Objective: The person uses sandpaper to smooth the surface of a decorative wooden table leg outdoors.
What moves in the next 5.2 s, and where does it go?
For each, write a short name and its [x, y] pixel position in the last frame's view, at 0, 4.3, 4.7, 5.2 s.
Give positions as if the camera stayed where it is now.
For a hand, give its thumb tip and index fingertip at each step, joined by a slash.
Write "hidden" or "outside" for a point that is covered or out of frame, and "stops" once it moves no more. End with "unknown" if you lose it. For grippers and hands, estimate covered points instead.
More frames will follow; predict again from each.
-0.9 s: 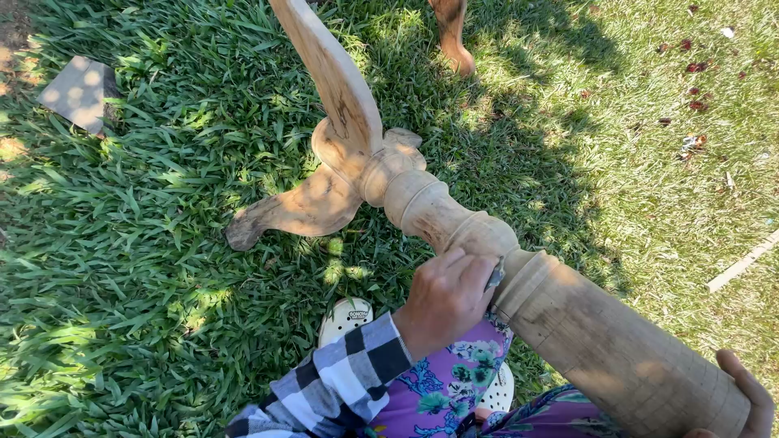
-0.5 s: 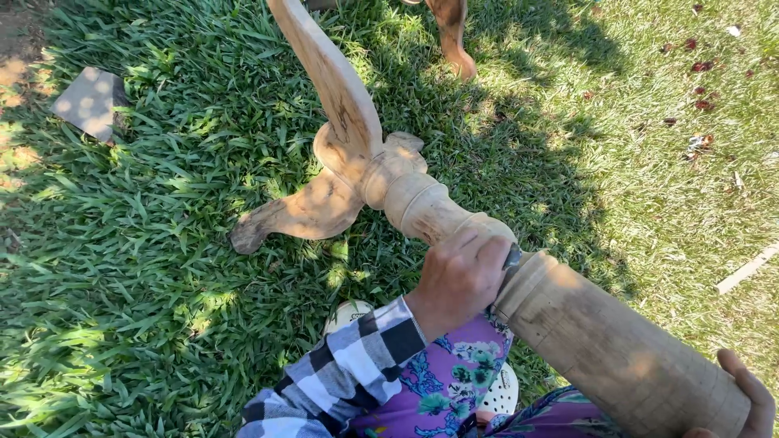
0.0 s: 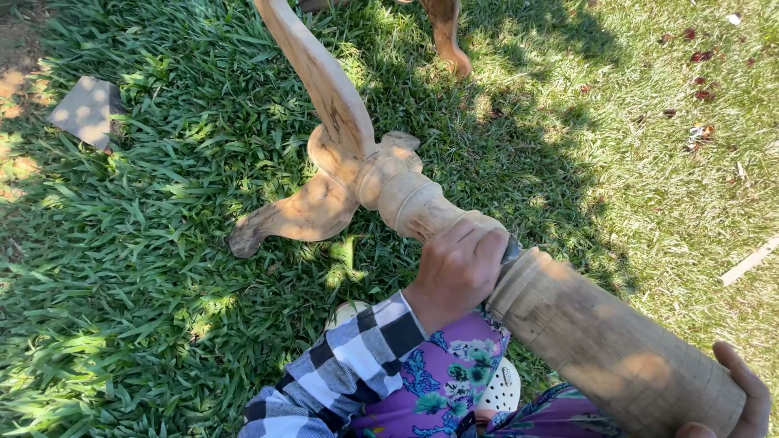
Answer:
pale wooden pedestal table leg: [480, 223] [458, 216] [458, 226] [462, 229]
folded dark sandpaper: [511, 251] [460, 272] [459, 285] [463, 280]
left hand: [498, 247]/[499, 240] [467, 266]/[453, 264] [470, 279]/[456, 271] [472, 280]/[459, 273]
right hand: [693, 402]/[732, 364] [742, 411]/outside [749, 415]/[772, 331] [755, 421]/outside

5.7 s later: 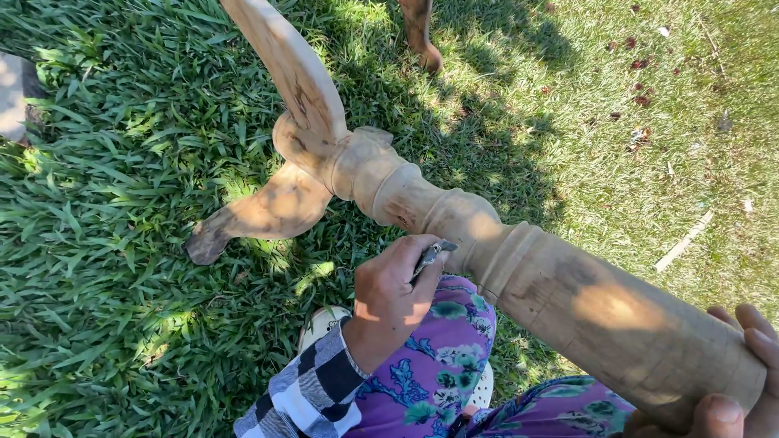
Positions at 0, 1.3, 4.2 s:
pale wooden pedestal table leg: [465, 225] [465, 234] [469, 243]
folded dark sandpaper: [432, 254] [461, 283] [464, 284]
left hand: [445, 258]/[440, 241] [466, 281]/[460, 270] [447, 285]/[468, 246]
right hand: [728, 396]/[747, 331] [706, 404]/[720, 352] [717, 429]/[738, 386]

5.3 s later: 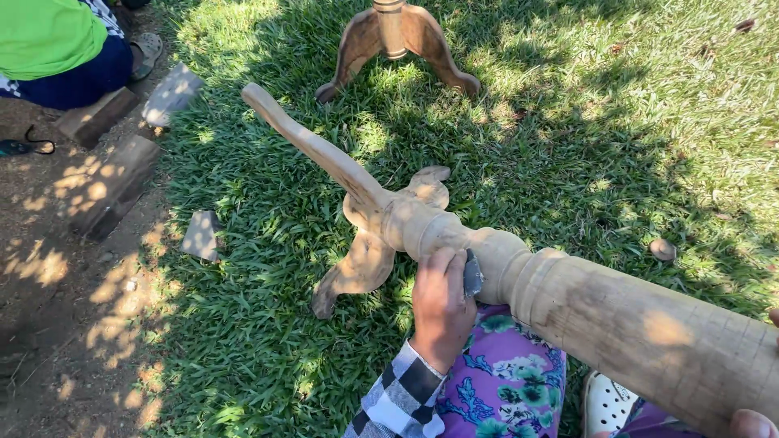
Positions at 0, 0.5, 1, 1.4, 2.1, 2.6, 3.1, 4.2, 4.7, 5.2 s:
pale wooden pedestal table leg: hidden hidden [491, 246] [493, 254] [501, 258] [499, 256] [498, 256] hidden hidden [470, 252]
folded dark sandpaper: [472, 275] [480, 294] [484, 285] [479, 293] [479, 274] [485, 288] [490, 290] [410, 305] [449, 272] [450, 253]
left hand: [460, 285]/[463, 250] [471, 291]/[465, 264] [469, 288]/[468, 252] [467, 298]/[465, 263] [467, 283]/[466, 246] [473, 296]/[470, 258] [477, 294]/[475, 259] [404, 307]/[413, 289] [441, 290]/[433, 258] [445, 276]/[440, 251]

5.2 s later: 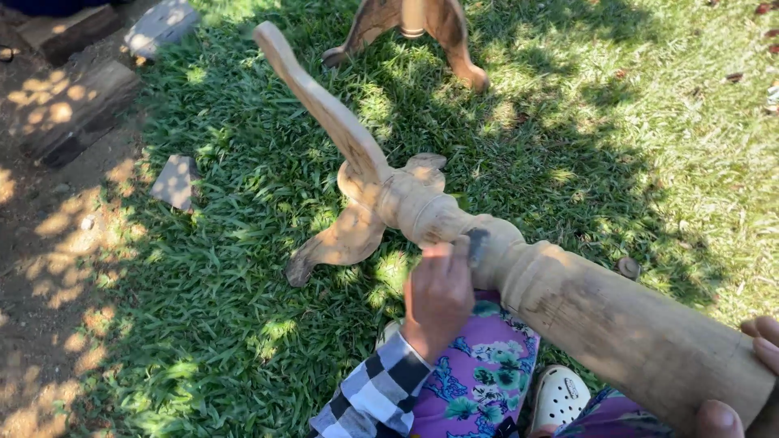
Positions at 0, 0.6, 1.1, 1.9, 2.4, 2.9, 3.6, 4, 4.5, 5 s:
pale wooden pedestal table leg: [497, 247] [561, 263] [579, 266] [569, 271] [563, 270] [555, 270] [524, 266] [514, 259] [514, 245] [519, 258]
folded dark sandpaper: [476, 245] [474, 255] [484, 267] [499, 255] [492, 249] [481, 260] [478, 265] [492, 269] [507, 261] [500, 248]
left hand: [466, 266]/[467, 241] [471, 271]/[476, 253] [480, 275]/[483, 257] [486, 266]/[494, 248] [482, 264]/[484, 257] [473, 270]/[475, 259] [474, 283]/[474, 265] [478, 279]/[483, 257] [487, 273]/[493, 257] [488, 262]/[492, 249]
right hand: [722, 404]/[750, 344] [726, 408]/[778, 361] [728, 418]/outside [724, 419]/outside [726, 418]/outside [726, 411]/outside [735, 414]/outside [733, 411]/outside [725, 409]/[775, 360] [727, 407]/[776, 361]

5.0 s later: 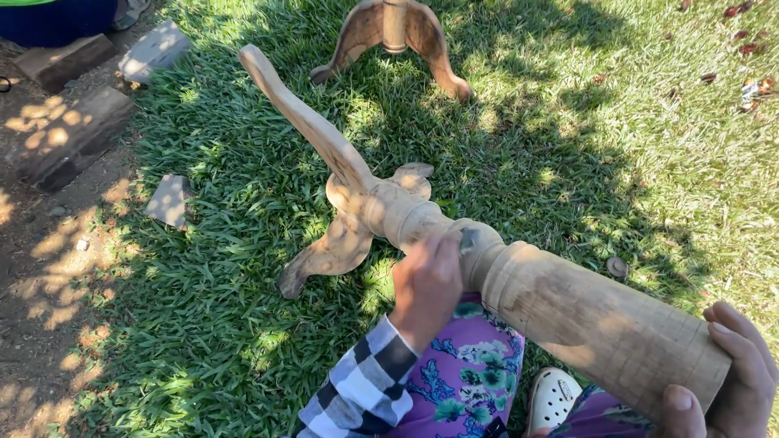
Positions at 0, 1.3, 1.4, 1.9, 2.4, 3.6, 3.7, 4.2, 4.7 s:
pale wooden pedestal table leg: [482, 248] [463, 263] [460, 262] [426, 218] [449, 236] [473, 250] [470, 245] [476, 250] [462, 243]
folded dark sandpaper: [467, 241] [371, 276] [368, 276] [506, 217] [612, 288] [639, 286] [704, 315] [708, 350] [584, 329]
left hand: [456, 255]/[459, 242] [370, 285]/[376, 262] [372, 285]/[378, 265] [485, 242]/[498, 194] [568, 294]/[576, 244] [635, 290]/[629, 276] [691, 317]/[686, 294] [666, 351]/[678, 301] [557, 342]/[575, 298]
right hand: [676, 378]/[722, 330] [704, 407]/[726, 331] [697, 395]/[713, 328] [723, 276]/[736, 202] [756, 288]/[677, 229] [708, 325]/[647, 285] [707, 326]/[655, 290] [717, 335]/[652, 290] [725, 327]/[663, 283]

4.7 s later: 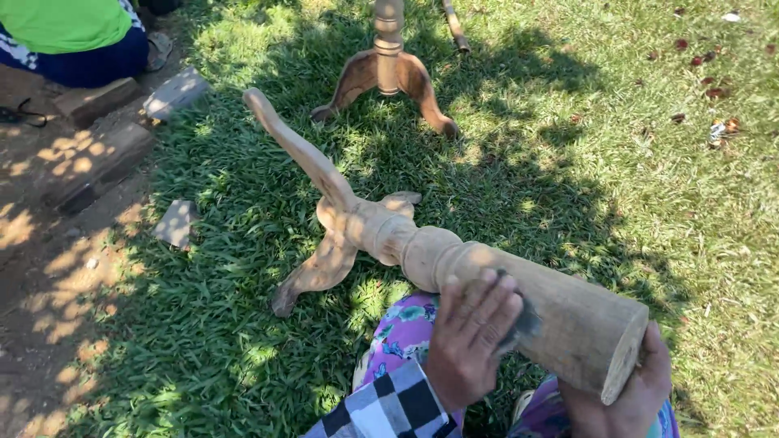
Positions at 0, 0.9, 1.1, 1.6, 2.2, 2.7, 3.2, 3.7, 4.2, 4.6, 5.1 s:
pale wooden pedestal table leg: [431, 255] [430, 244] [431, 255] [433, 254] [414, 243] [459, 282] [457, 282] [428, 253] [418, 261] [419, 247] [423, 259]
folded dark sandpaper: [522, 322] [486, 275] [589, 334] [632, 321] [504, 250] [524, 235] [543, 247] [583, 270] [550, 288] [479, 276] [533, 334]
left hand: [501, 336]/[513, 294] [486, 304]/[486, 260] [566, 353]/[565, 294] [610, 330]/[613, 295] [506, 254]/[506, 254] [544, 251]/[514, 256] [562, 261]/[525, 263] [600, 285]/[580, 292] [535, 310]/[535, 277] [469, 296]/[469, 256] [518, 361]/[528, 321]
right hand: [655, 326]/[607, 291] [655, 322]/[611, 286] [652, 324]/[612, 292] [648, 334]/[618, 311] [656, 331]/[614, 290] [641, 333]/[599, 300] [641, 335]/[592, 303] [618, 336]/[589, 311] [609, 337]/[574, 309] [623, 329]/[595, 291] [623, 333]/[587, 300]

